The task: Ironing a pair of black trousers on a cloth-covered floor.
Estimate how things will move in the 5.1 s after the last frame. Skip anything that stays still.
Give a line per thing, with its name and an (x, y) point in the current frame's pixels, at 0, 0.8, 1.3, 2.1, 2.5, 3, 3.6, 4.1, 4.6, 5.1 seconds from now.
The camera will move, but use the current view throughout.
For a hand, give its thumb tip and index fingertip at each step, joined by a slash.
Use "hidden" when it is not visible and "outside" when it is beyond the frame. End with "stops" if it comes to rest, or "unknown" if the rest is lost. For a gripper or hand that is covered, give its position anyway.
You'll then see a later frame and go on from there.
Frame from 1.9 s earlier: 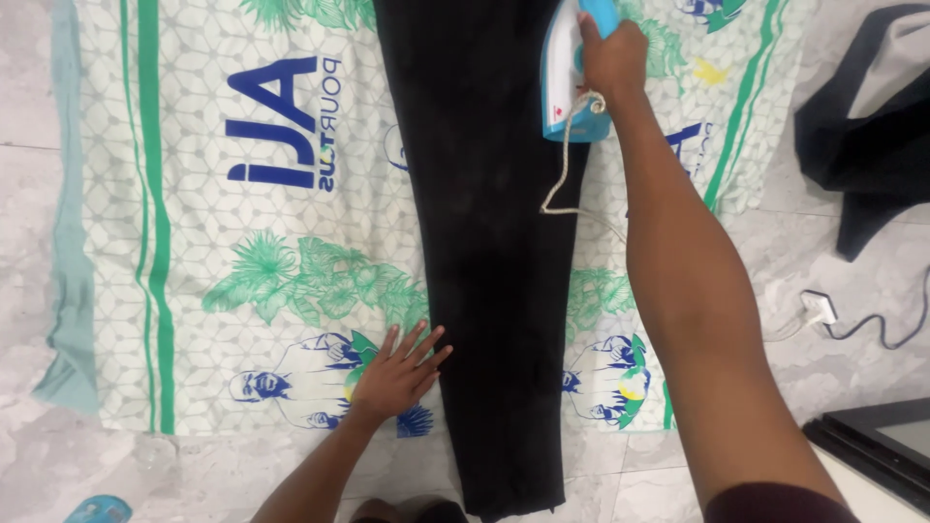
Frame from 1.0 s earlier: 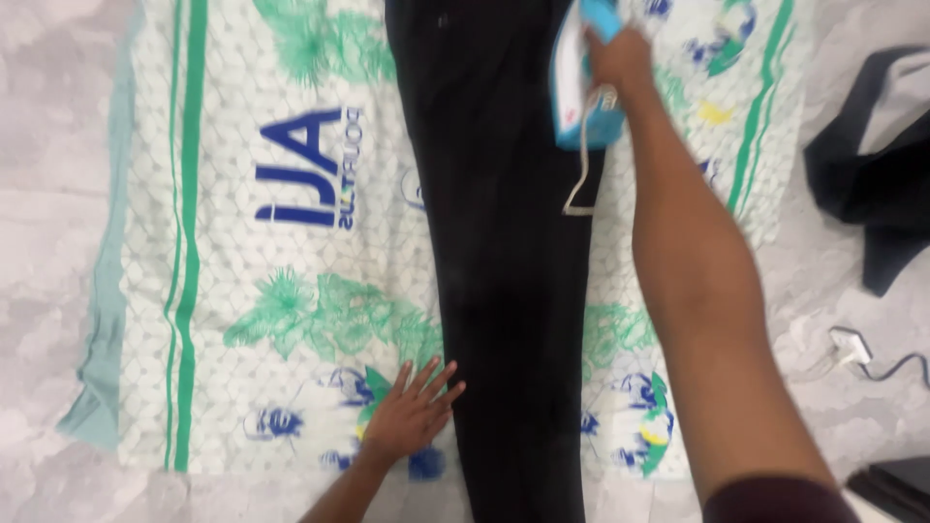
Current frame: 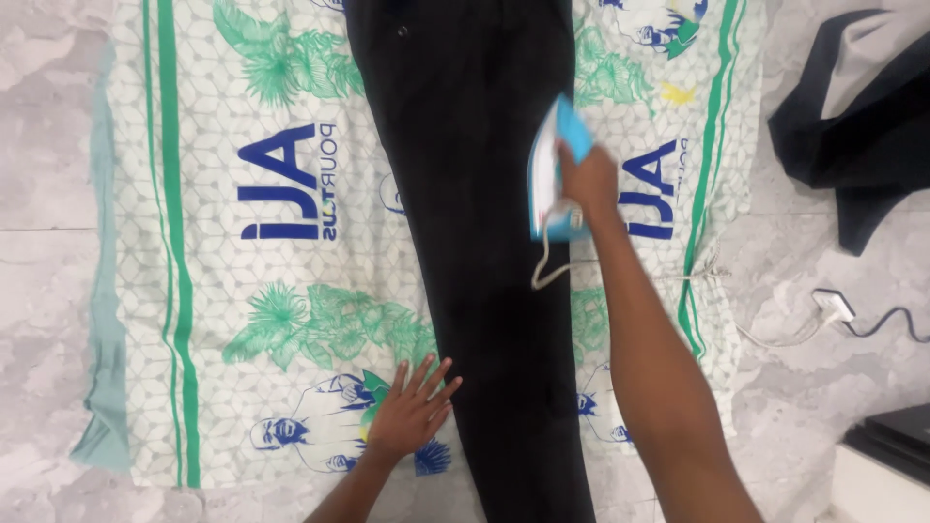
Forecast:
blue and white iron: (559, 171) (448, 224) (462, 229) (536, 292) (566, 181) (530, 263) (546, 95) (556, 85) stops
right hand: (557, 141)/(582, 161) (428, 222)/(462, 203) (444, 211)/(473, 220) (532, 275)/(549, 294) (559, 157)/(583, 176) (523, 261)/(558, 244) (549, 56)/(553, 72) (619, 88)/(626, 99) (552, 385)/(563, 357) (553, 389)/(563, 361)

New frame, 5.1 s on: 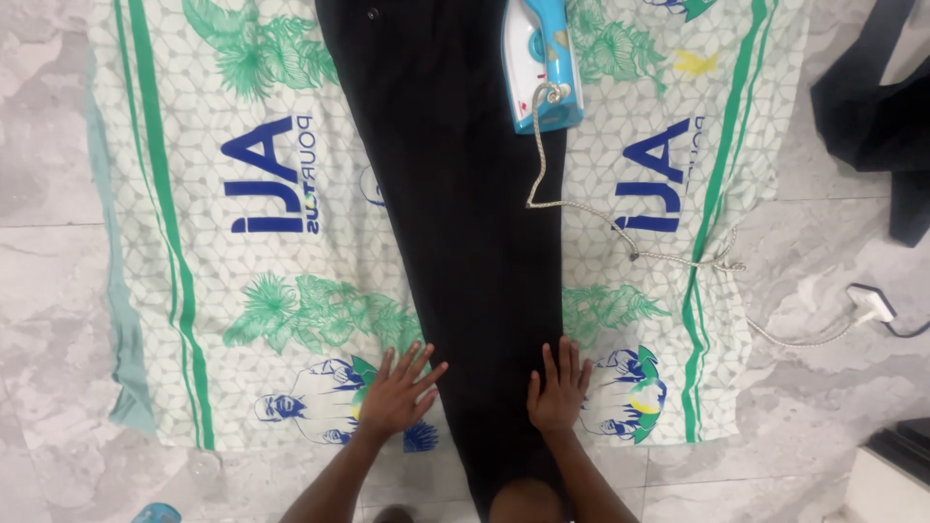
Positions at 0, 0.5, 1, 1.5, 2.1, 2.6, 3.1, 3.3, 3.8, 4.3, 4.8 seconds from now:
black trousers: (477, 218) (477, 218) (477, 218) (477, 218) (476, 270) (491, 321) (489, 317) (486, 297) (493, 286) (490, 283) (475, 252)
left hand: (436, 391)/(444, 362) (437, 388)/(445, 360) (440, 390)/(448, 361) (439, 398)/(445, 367) (452, 391)/(429, 376) (480, 427)/(473, 402) (497, 461)/(495, 439) (497, 472)/(496, 467) (495, 518)/(501, 511) (494, 514)/(474, 508) (482, 471)/(473, 466)
right hand: (536, 372)/(548, 345) (537, 368)/(548, 340) (540, 371)/(551, 343) (538, 378)/(551, 352) (528, 385)/(546, 358) (533, 395)/(548, 391) (569, 459)/(562, 435) (566, 463)/(563, 435) (557, 497)/(561, 491) (574, 468)/(575, 444) (453, 404)/(455, 390)

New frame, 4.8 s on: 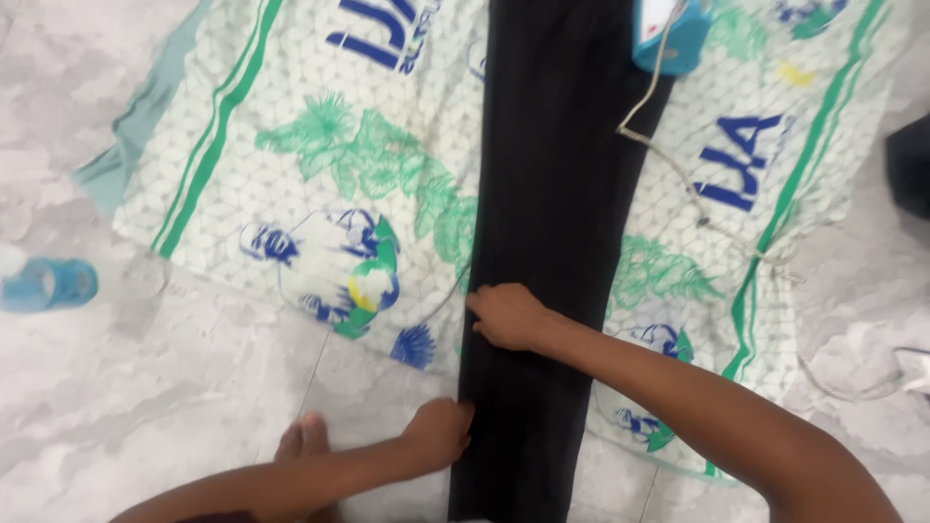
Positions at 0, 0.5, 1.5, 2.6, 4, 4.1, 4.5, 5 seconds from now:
blue and white iron: (671, 17) (669, 15) (605, 170) (547, 325) (516, 318) (518, 340) (523, 231) (518, 253)
black trousers: (559, 167) (575, 223) stops
left hand: (467, 435)/(458, 426) (516, 395)/(541, 354) (490, 447)/(531, 430) (462, 505)/(521, 480) outside outside stops
right hand: (475, 325)/(481, 311) outside (621, 144)/(627, 166) (551, 333)/(552, 307) (516, 307)/(529, 301) (517, 333)/(535, 314) (528, 216)/(537, 230) (524, 241)/(534, 247)

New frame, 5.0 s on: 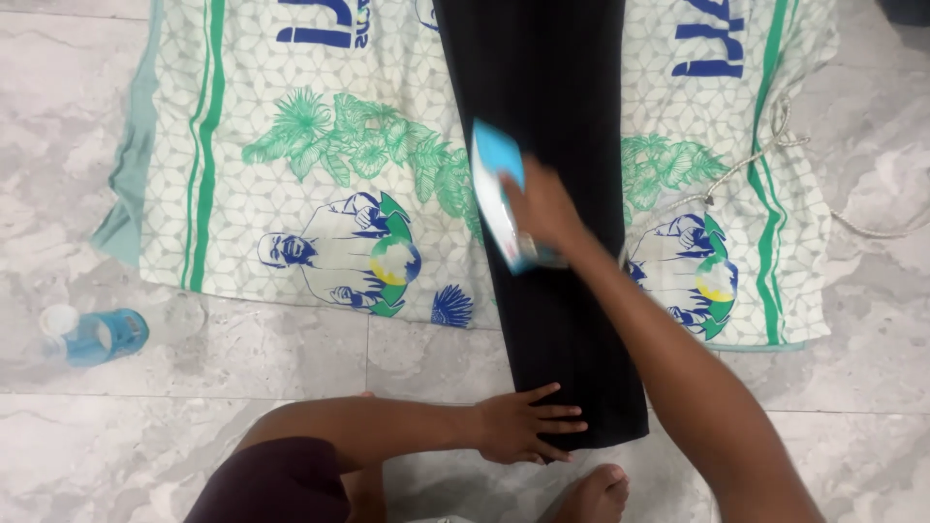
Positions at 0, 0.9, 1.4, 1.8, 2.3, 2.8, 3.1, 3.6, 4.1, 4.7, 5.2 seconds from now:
blue and white iron: (506, 196) (547, 240) (495, 202) (488, 165) (549, 195) (589, 221) (572, 232) (601, 162) (612, 189) (607, 283) (532, 256)
left hand: (543, 468)/(569, 461) (529, 502)/(568, 465) (531, 369)/(561, 349) (528, 383)/(565, 355) (528, 395)/(561, 360) (542, 335)/(542, 334) (525, 167)/(521, 129) (525, 178)/(505, 134) (548, 176)/(541, 132) (518, 301)/(534, 254) (479, 361)/(517, 330)
right hand: (502, 175)/(516, 180) (551, 218)/(563, 223) (490, 181)/(508, 173) (479, 136)/(499, 149) (551, 172)/(567, 186) (599, 191)/(612, 203) (574, 212)/(584, 211) (611, 123)/(628, 137) (626, 152)/(635, 173) (618, 273)/(624, 260) (526, 252)/(537, 226)

